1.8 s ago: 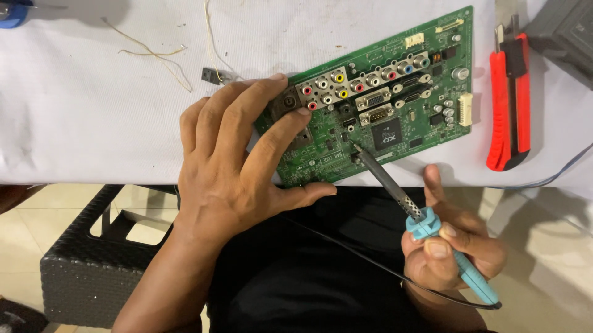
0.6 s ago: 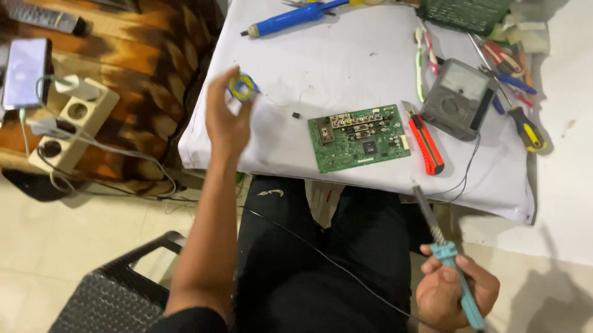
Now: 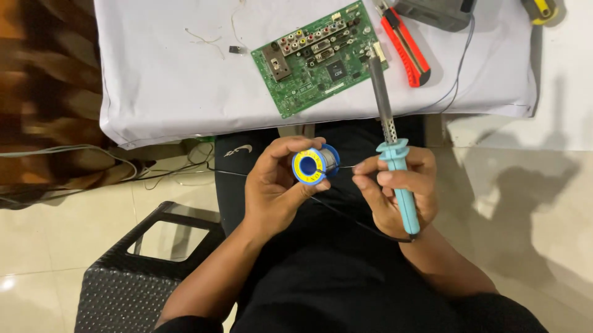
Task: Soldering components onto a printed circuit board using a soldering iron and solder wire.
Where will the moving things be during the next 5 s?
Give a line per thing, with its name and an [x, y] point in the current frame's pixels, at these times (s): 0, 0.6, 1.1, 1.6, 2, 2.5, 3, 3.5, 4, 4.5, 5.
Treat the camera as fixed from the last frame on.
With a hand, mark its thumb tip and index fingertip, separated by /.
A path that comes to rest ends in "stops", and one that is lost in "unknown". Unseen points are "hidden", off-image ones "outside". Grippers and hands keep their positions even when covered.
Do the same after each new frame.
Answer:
light blue soldering iron: [393, 153] [385, 153] [382, 161] [397, 155] [450, 136] [404, 116] [379, 111] [373, 106] [372, 105] [372, 98] [377, 98]
blue and yellow solder wire spool: [314, 165] [325, 168] [335, 183] [328, 181] [288, 143] [264, 71] [265, 79] [271, 85] [272, 88] [274, 104] [272, 105]
left hand: [328, 184]/[305, 144] [337, 185]/[317, 147] [335, 192]/[335, 148] [313, 183]/[345, 150] [321, 144]/[301, 118] [293, 57]/[270, 35] [292, 67]/[270, 45] [294, 70]/[276, 53] [294, 70]/[277, 54] [290, 79]/[274, 71] [289, 81]/[270, 72]
right hand: [358, 178]/[383, 178] [349, 182]/[380, 177] [359, 192]/[378, 188] [368, 192]/[400, 180] [413, 161]/[449, 162] [409, 130]/[425, 122] [389, 115]/[393, 108] [379, 112]/[385, 105] [378, 110]/[384, 106] [381, 104]/[384, 97] [386, 100]/[390, 100]

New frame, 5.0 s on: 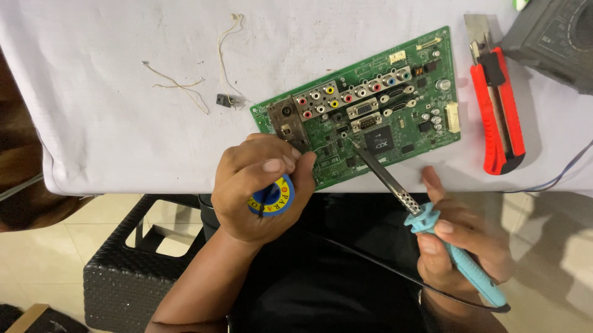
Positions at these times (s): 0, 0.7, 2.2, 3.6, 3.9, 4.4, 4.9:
blue and yellow solder wire spool: [271, 194] [279, 193] [276, 195] [284, 195] stops
left hand: [308, 158]/[278, 167] [313, 157]/[287, 164] [311, 157]/[285, 167] [316, 159]/[293, 167] stops
right hand: [433, 240]/[438, 230] [425, 239]/[432, 227] [428, 240]/[439, 226] [429, 240]/[436, 227] [427, 239]/[435, 226] [428, 242]/[437, 228] [422, 243]/[431, 228]

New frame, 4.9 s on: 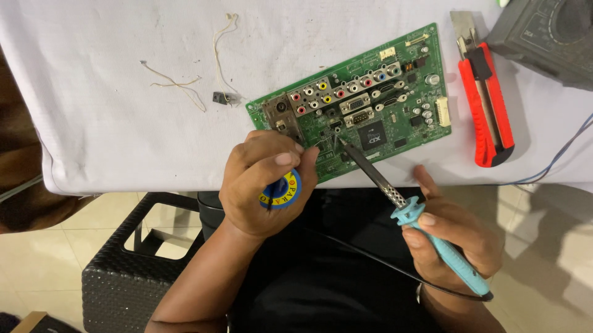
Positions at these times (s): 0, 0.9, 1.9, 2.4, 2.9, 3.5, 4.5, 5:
blue and yellow solder wire spool: [279, 188] [284, 188] [283, 189] [288, 190] [285, 189] [292, 188] stops
left hand: [310, 153]/[287, 161] [316, 154]/[294, 161] [314, 155]/[291, 162] [318, 156]/[299, 162] [316, 155]/[294, 161] [318, 157]/[304, 160] stops

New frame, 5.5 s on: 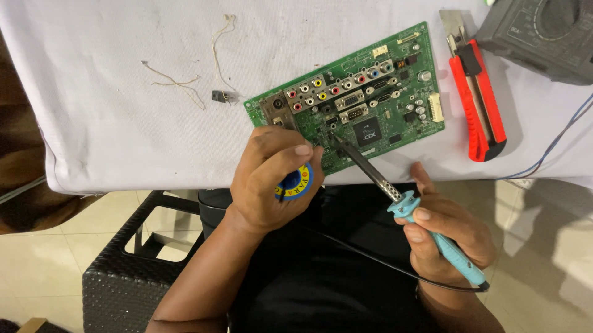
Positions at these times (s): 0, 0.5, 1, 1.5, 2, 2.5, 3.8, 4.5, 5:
blue and yellow solder wire spool: [292, 179] [288, 181] [294, 183] [299, 182] [301, 182] [305, 181] [308, 178] [311, 179] [305, 179]
left hand: [317, 151]/[302, 152] [315, 151]/[297, 154] [320, 155]/[305, 156] [320, 151]/[313, 154] [320, 152]/[315, 152] [321, 152]/[318, 150] [325, 154]/[320, 149] [327, 161]/[323, 150] [321, 151]/[318, 150]
right hand: [414, 229]/[418, 215] [414, 228]/[419, 214] [425, 232]/[425, 215] [417, 231]/[421, 217] [429, 227]/[428, 210] [426, 230]/[426, 213] [426, 229]/[430, 214] [427, 228]/[429, 215] [431, 229]/[431, 216]

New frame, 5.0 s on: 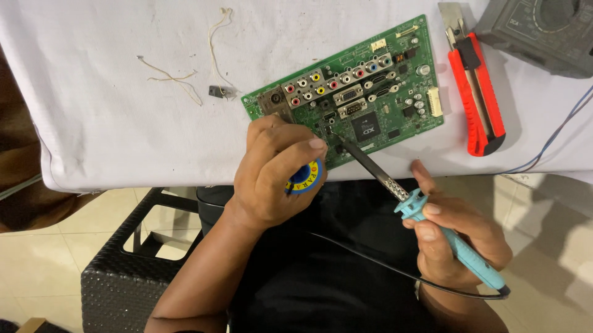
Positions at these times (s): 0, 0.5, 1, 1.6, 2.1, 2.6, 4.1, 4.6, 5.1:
light blue soldering iron: [411, 204] [409, 203] [407, 203] [408, 201] [407, 202] [431, 262] hidden [462, 274] [413, 256]
blue and yellow solder wire spool: [303, 175] [309, 173] [309, 172] [256, 153] [247, 148] [241, 158] [387, 299] [254, 139] [270, 148]
green circuit board: [351, 93] [351, 93] [351, 93] [351, 93] [346, 98] [348, 132] [450, 250] [450, 250] [363, 117]
left hand: [318, 146]/[316, 145] [320, 151]/[324, 145] [319, 150]/[324, 143] [293, 128]/[259, 123] [284, 127]/[249, 117] [272, 140]/[234, 127] [391, 329]/[419, 285] [297, 137]/[256, 100] [311, 138]/[289, 108]
right hand: [430, 224]/[430, 211] [429, 223]/[429, 209] [423, 223]/[428, 209] [427, 222]/[427, 209] [425, 217]/[425, 203] [450, 284]/[449, 271] unknown

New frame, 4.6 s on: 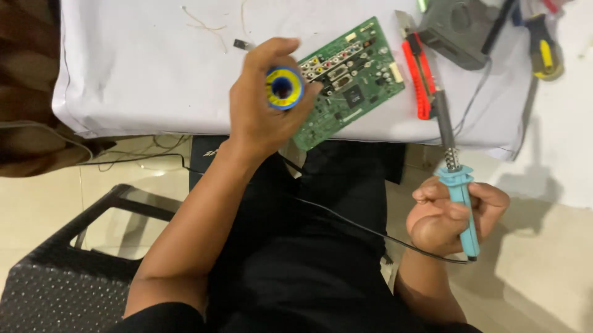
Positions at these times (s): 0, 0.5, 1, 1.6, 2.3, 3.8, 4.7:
light blue soldering iron: [456, 177] [416, 178] [395, 167] [390, 165] stops
blue and yellow solder wire spool: [284, 88] [297, 94] [298, 98] [304, 101] [306, 104] [308, 105] [314, 106]
green circuit board: [340, 81] [356, 70] stops
left hand: [316, 85]/[290, 48] [327, 86]/[317, 51] [319, 83]/[316, 56] [313, 79]/[323, 61] [314, 81]/[323, 64] [315, 82]/[328, 69] [311, 81]/[335, 72]
right hand: [463, 207]/[470, 187] [428, 196]/[444, 189] [406, 184]/[416, 175] [399, 184]/[407, 176] [393, 186]/[401, 177] stops

